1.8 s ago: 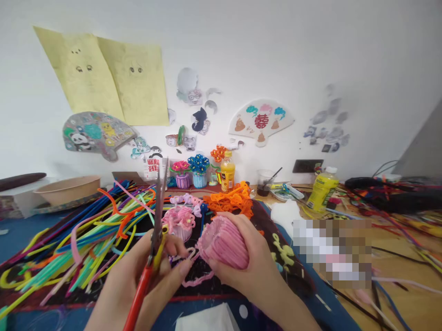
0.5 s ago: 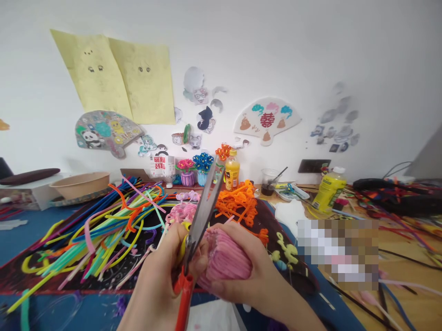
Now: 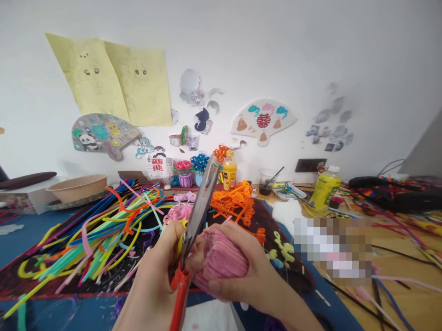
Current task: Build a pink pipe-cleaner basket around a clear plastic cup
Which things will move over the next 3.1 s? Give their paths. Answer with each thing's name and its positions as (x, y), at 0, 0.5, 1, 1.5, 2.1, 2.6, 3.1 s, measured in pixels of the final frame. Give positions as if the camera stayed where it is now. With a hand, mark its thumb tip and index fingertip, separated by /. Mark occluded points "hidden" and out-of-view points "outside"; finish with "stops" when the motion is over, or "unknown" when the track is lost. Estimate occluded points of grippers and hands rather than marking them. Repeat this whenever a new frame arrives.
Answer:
pink pipe-cleaner basket on clear cup: (222, 258) (216, 255) (222, 252) (221, 259) (222, 240) (222, 245) (217, 243)
scissors with red and yellow handles: (186, 246) (189, 244) (192, 243) (208, 250) (223, 261) (161, 225) (171, 227)
right hand: (204, 291)/(201, 246) (207, 284)/(205, 233) (199, 277)/(203, 235) (197, 274)/(200, 239) (205, 258)/(216, 218) (211, 263)/(230, 209) (212, 287)/(231, 208)

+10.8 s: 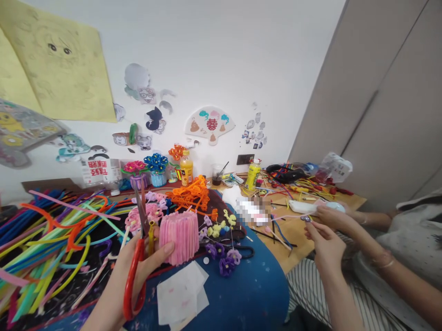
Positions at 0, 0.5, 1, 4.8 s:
pink pipe-cleaner basket on clear cup: (179, 236) (179, 236) (180, 235) (199, 236)
scissors with red and yellow handles: (145, 234) (146, 233) (144, 242) (157, 246)
left hand: (173, 240)/(168, 240) (174, 242)/(164, 245) (179, 247)/(169, 232) (150, 260)/(147, 256)
right hand: (305, 222)/(310, 224) (308, 219)/(310, 224) (177, 256)/(183, 216) (197, 245)/(206, 216)

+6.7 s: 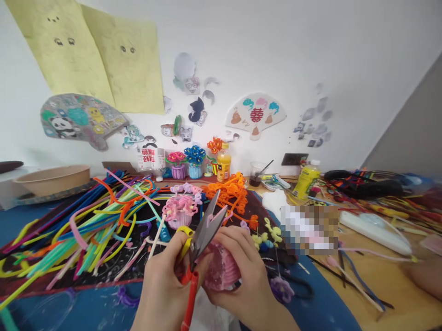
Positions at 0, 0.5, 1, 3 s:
pink pipe-cleaner basket on clear cup: (221, 265) (232, 249) (222, 260) hidden
right hand: (211, 277)/(210, 239) (213, 269)/(231, 220) (212, 273)/(222, 234) unknown

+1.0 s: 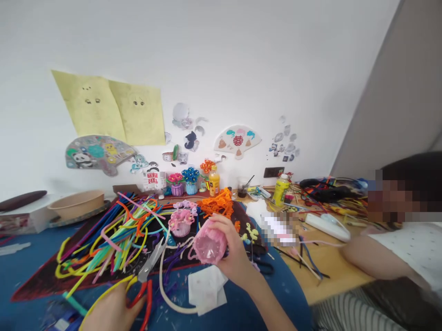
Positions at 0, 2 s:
pink pipe-cleaner basket on clear cup: (210, 244) (197, 252)
right hand: (205, 253)/(209, 229) (206, 273)/(186, 259)

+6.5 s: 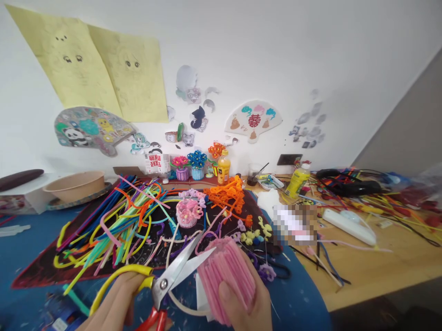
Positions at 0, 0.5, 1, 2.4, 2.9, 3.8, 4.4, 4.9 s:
pink pipe-cleaner basket on clear cup: (227, 278) (230, 262) (221, 267) (210, 258) (203, 232) (216, 235) (220, 231) (221, 237)
right hand: (220, 278)/(227, 244) (235, 261)/(236, 239) (220, 279)/(223, 244) (199, 281)/(203, 234) (198, 256)/(198, 215) (212, 263)/(202, 225) (215, 257)/(206, 225) (212, 257)/(202, 228)

